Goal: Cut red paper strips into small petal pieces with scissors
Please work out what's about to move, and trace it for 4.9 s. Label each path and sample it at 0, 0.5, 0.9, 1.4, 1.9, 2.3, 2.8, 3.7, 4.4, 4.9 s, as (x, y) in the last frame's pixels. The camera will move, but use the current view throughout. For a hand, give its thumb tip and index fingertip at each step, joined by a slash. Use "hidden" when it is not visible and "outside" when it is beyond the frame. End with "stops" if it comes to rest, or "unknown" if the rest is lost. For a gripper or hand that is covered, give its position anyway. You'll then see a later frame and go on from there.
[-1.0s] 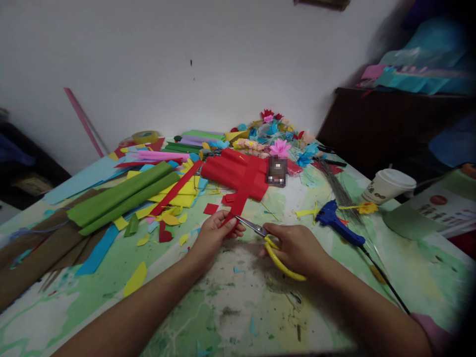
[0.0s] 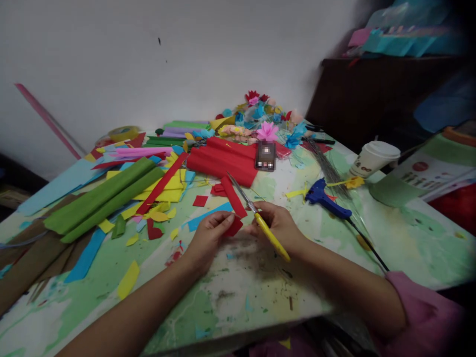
yellow and red handled scissors: (258, 216) (262, 213) (263, 215) (271, 213) (271, 207) (264, 211) (258, 231) (258, 233) stops
small red paper piece: (234, 226) (240, 234) (243, 233) (248, 230) (248, 227) (209, 202) (218, 212) (214, 212) (216, 224) (220, 225)
left hand: (238, 217)/(237, 218) (242, 225)/(240, 217) (242, 224)/(231, 222) (239, 234)/(247, 238) (248, 239)/(253, 229) (213, 197)/(210, 187) (224, 206)/(221, 194) (223, 207)/(219, 197) (231, 220)/(228, 210) (230, 215)/(233, 204)
right hand: (243, 231)/(244, 218) (249, 228)/(247, 210) (253, 226)/(248, 212) (257, 221)/(255, 205) (256, 218)/(256, 202) (263, 220)/(252, 224) (262, 245)/(251, 246) (262, 245)/(250, 251) (265, 246)/(250, 253) (264, 244)/(252, 254)

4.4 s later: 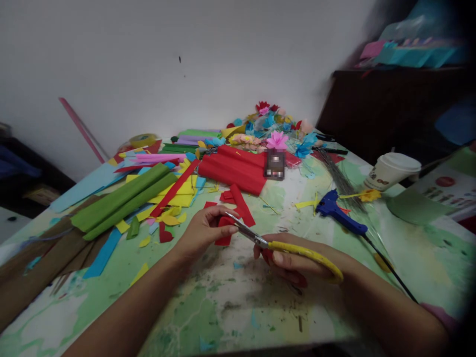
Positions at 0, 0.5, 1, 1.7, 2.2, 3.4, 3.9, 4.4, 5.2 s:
yellow and red handled scissors: (269, 246) (269, 248) (268, 247) (267, 246) (258, 247) (267, 257) stops
red paper strip: (242, 204) (242, 204) (242, 204) (242, 204) (242, 204) (237, 204) (227, 212) (228, 216) (236, 214)
small red paper piece: (225, 231) (228, 232) (230, 233) (228, 233) (213, 207) hidden hidden hidden (220, 209)
left hand: (240, 227)/(237, 217) (238, 223)/(242, 212) (242, 232)/(237, 221) (241, 232)/(233, 225) (214, 207)/(220, 202) (225, 212)/(229, 208) (235, 214)/(234, 213) (238, 219)/(237, 217) (242, 225)/(245, 225)

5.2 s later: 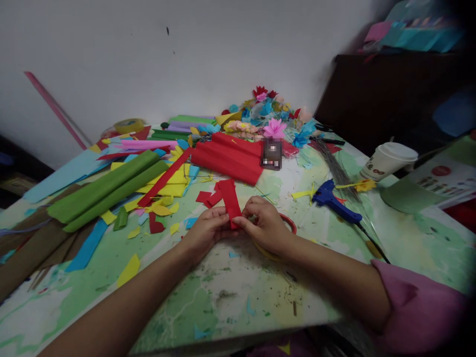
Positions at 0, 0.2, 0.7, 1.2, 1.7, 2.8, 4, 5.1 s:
red paper strip: (231, 203) (232, 201) (232, 200) (234, 200) (240, 201) (240, 197) (231, 208) (230, 204)
left hand: (238, 215)/(241, 215) (238, 214)/(237, 217) (247, 224)/(245, 218) (246, 222)/(245, 221) (246, 218)/(237, 229) (241, 215)/(234, 229) (233, 210)/(228, 218) (242, 219)/(242, 214)
right hand: (234, 218)/(246, 226) (235, 218)/(246, 227) (237, 215)/(246, 226) (238, 211)/(244, 219) (241, 207)/(246, 217) (236, 213)/(244, 226) (236, 217)/(242, 225) (233, 219)/(244, 226)

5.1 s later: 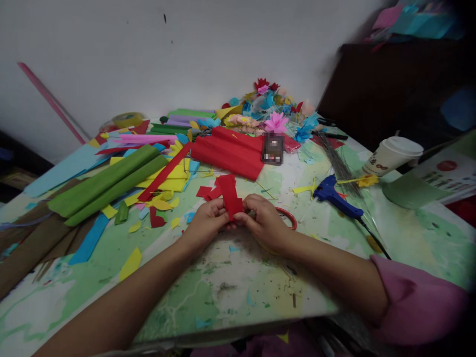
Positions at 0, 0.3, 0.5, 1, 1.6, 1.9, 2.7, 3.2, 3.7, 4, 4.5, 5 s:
yellow and red handled scissors: (268, 244) (268, 244) (268, 244) (268, 244) (268, 244) (268, 244) (268, 244) (268, 244) (268, 244) (268, 244) (268, 244) (254, 228)
red paper strip: (231, 198) (231, 198) (231, 199) (230, 194) (232, 193) (236, 190) (243, 210) (243, 211) (246, 206) (250, 203) (232, 200) (221, 186)
left hand: (243, 214)/(242, 209) (238, 210)/(240, 211) (235, 207)/(237, 213) (240, 206)/(238, 213) (240, 206)/(237, 209) (242, 211)/(234, 206) (248, 221)/(243, 226) (251, 227)/(242, 242) (248, 219)/(238, 236) (249, 221)/(238, 235) (236, 205)/(231, 208) (225, 195)/(221, 195)
right hand: (234, 214)/(245, 220) (234, 215)/(244, 220) (234, 215)/(243, 218) (236, 212)/(243, 217) (236, 210)/(242, 220) (235, 209)/(245, 223) (244, 201)/(251, 215) (245, 200)/(251, 216) (247, 194)/(251, 212) (249, 190)/(250, 206) (250, 207)/(256, 215) (275, 238)/(257, 225)

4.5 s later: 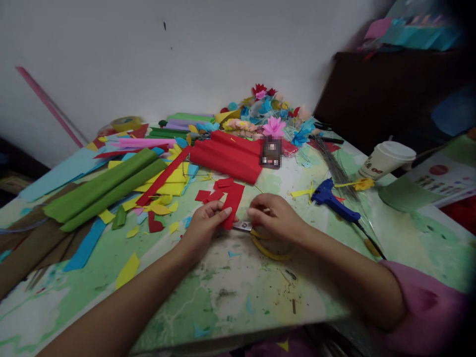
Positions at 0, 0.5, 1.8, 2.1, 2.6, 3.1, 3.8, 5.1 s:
yellow and red handled scissors: (255, 233) (252, 233) (262, 223) (262, 225) (261, 226) (263, 223) (261, 229) (264, 223)
red paper strip: (231, 204) (220, 191) (235, 201) (236, 202) (235, 200) (230, 207) (222, 217) (222, 217)
small red paper piece: hidden hidden hidden hidden hidden (227, 216) (215, 204) (217, 205)
left hand: (235, 209)/(230, 213) (224, 200)/(220, 199) (234, 211)/(234, 212) (236, 210)/(234, 215) (234, 210)/(234, 214) (234, 210)/(233, 215) (216, 197)/(220, 197) (221, 197)/(218, 195)
right hand: (249, 212)/(254, 220) (274, 243)/(256, 229) (257, 244)/(254, 212) (256, 245)/(256, 216) (256, 242)/(267, 233) (260, 234)/(269, 232) (256, 246)/(257, 221) (259, 238)/(260, 221)

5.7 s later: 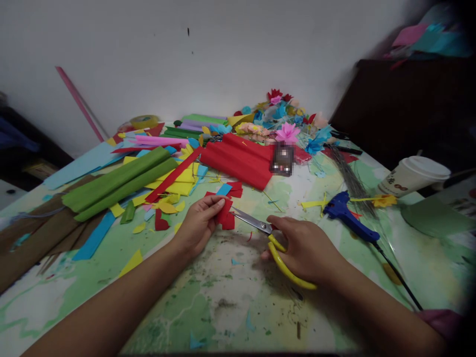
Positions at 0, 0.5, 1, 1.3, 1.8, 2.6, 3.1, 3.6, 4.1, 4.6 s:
yellow and red handled scissors: (272, 234) (272, 234) (271, 236) (269, 239) (268, 239) (263, 247) (273, 228) (271, 237) (274, 244) (277, 247)
small red paper piece: (223, 208) (223, 209) (223, 211) (223, 214) (223, 214) (226, 222) (230, 204) (228, 215) (233, 222) (230, 221)
left hand: (228, 202)/(225, 199) (226, 202)/(224, 198) (230, 203)/(224, 201) (230, 203)/(224, 202) (230, 202)/(224, 203) (235, 210)/(228, 210) (230, 205)/(231, 190) (239, 210)/(238, 219) (246, 222)/(241, 229) (241, 219)/(239, 227)
right hand: (267, 248)/(268, 230) (267, 248)/(268, 229) (265, 251)/(266, 227) (263, 256)/(262, 223) (266, 253)/(262, 222) (255, 272)/(253, 237) (284, 226)/(254, 238) (284, 235)/(251, 247) (295, 249)/(253, 254) (304, 256)/(256, 261)

